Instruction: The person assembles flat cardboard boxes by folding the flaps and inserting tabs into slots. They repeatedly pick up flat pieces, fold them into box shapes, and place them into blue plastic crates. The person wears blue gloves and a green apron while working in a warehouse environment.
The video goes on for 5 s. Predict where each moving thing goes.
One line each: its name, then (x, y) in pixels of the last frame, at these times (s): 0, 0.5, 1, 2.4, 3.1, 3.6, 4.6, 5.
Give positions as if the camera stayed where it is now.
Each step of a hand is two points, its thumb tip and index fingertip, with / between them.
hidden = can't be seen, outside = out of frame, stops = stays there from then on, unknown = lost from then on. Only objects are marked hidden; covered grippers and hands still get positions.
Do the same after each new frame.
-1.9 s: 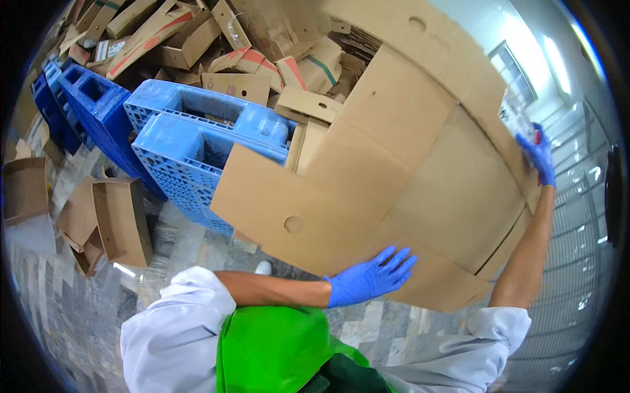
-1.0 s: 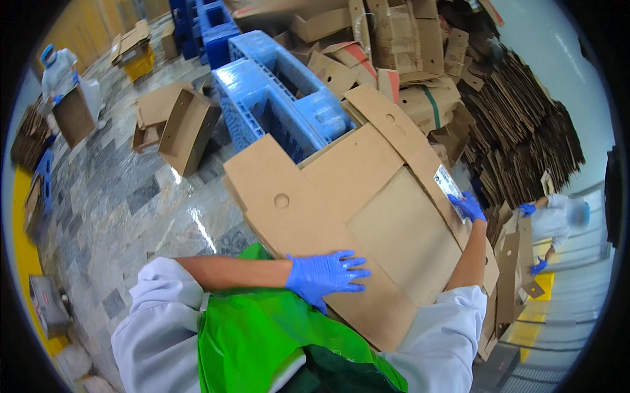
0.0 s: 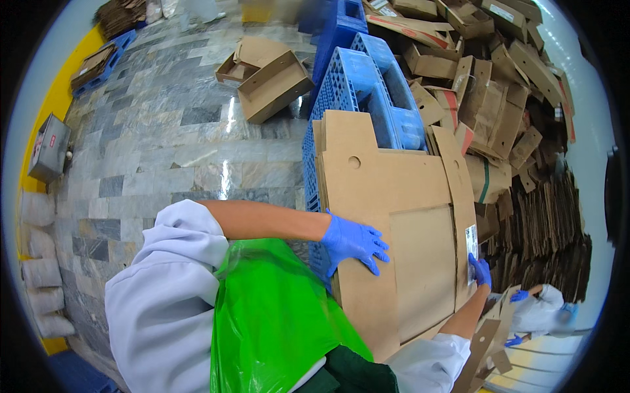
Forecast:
flattened cardboard box with white label: (406, 236) (399, 89) stops
red box cutter: hidden hidden hidden (473, 239) (450, 193) (428, 157) (399, 88) (391, 84)
left hand: (327, 274)/(379, 276) (328, 272)/(378, 276) (328, 270)/(374, 274) outside (69, 95)/(105, 91) (125, 40)/(164, 35) outside outside
right hand: (470, 254)/(472, 261) (468, 255)/(471, 262) (468, 253)/(472, 261) (466, 237)/(477, 229) (419, 164)/(432, 156) (412, 144)/(423, 135) (387, 83)/(389, 80) (381, 81)/(385, 78)

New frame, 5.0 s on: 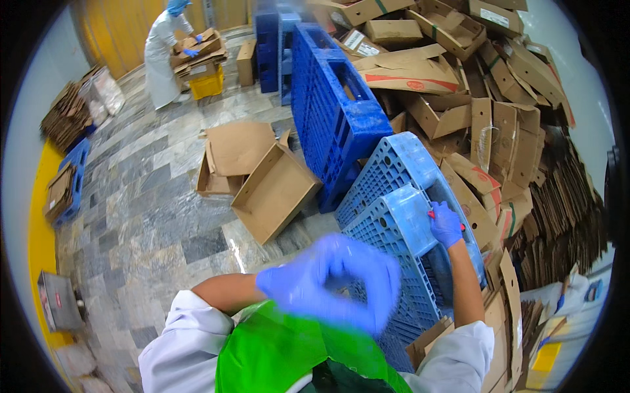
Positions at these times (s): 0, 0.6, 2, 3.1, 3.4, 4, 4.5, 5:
red box cutter: (445, 220) (430, 221) (423, 215) (424, 216) (426, 218) (426, 217) (433, 218) (432, 220)
left hand: (364, 350)/(369, 338) (261, 267)/(303, 275) (268, 221)/(262, 217) (251, 250)/(247, 253) (247, 252)/(245, 256) unknown
right hand: (432, 216)/(435, 209) (425, 207)/(431, 210) (417, 206)/(424, 205) (418, 206)/(426, 204) (418, 207)/(427, 205) (420, 205)/(427, 205) (428, 203)/(433, 206) (428, 206)/(433, 208)

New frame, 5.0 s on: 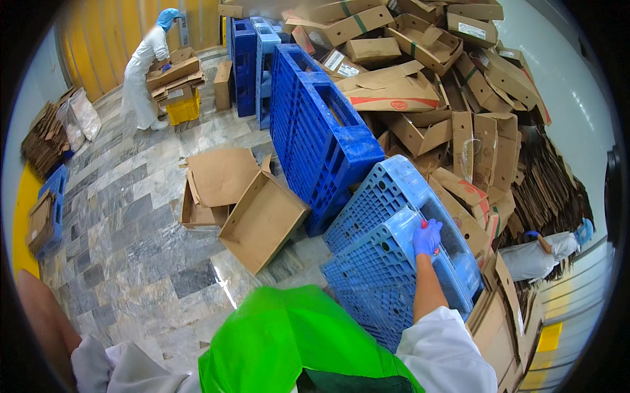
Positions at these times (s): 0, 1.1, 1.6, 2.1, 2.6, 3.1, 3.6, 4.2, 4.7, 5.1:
red box cutter: (429, 236) (429, 236) (431, 236) (433, 240) (430, 238) (430, 234) (427, 239) (421, 235) (464, 221) (506, 216)
open brown cardboard tray: (263, 222) (263, 222) (263, 222) (263, 222) (263, 222) (266, 215) (270, 220) (251, 120) (390, 120) (434, 166)
left hand: (138, 149)/(162, 82) (153, 142)/(175, 86) (157, 161)/(177, 103) (70, 221)/(66, 201) (269, 252)/(257, 251) (289, 240)/(279, 231) (263, 226)/(257, 219) (224, 167)/(218, 148) (324, 151)/(336, 148) (373, 176)/(389, 180)
right hand: (424, 223)/(429, 225) (422, 225)/(429, 226) (426, 225)/(430, 226) (428, 227)/(433, 228) (426, 228)/(430, 228) (428, 230)/(431, 227) (423, 233)/(429, 230) (415, 227)/(422, 225) (454, 215)/(456, 221) (501, 214)/(502, 219)

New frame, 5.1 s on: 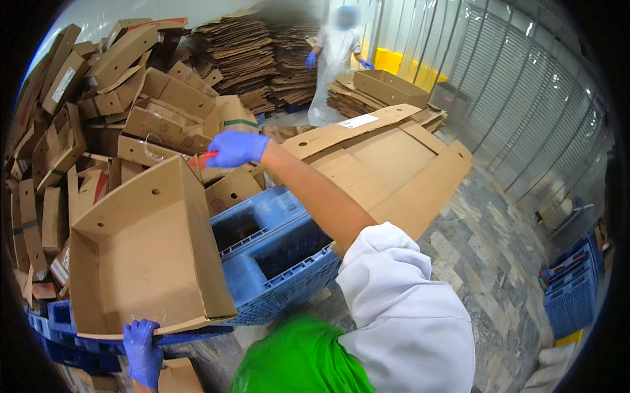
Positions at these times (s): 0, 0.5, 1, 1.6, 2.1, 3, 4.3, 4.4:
red box cutter: (215, 155) (211, 199) (247, 220) (196, 236) (177, 268) (176, 270) (177, 276) (177, 276)
open brown cardboard tray: (143, 255) (163, 258) (156, 279) (158, 284) (188, 255) (194, 256) (194, 281) (194, 280)
left hand: (156, 343)/(157, 331) (165, 335)/(169, 326) (165, 340)/(163, 330) (162, 305)/(162, 306) (167, 305)/(161, 311) (153, 317)/(142, 311) (151, 327)/(142, 330) (151, 324)/(143, 328)
right hand: (209, 166)/(218, 160) (200, 216)/(203, 210) (233, 235)/(242, 227) (190, 251)/(192, 244) (167, 277)/(162, 262) (165, 278)/(163, 263) (165, 282)/(160, 269) (164, 283)/(160, 270)

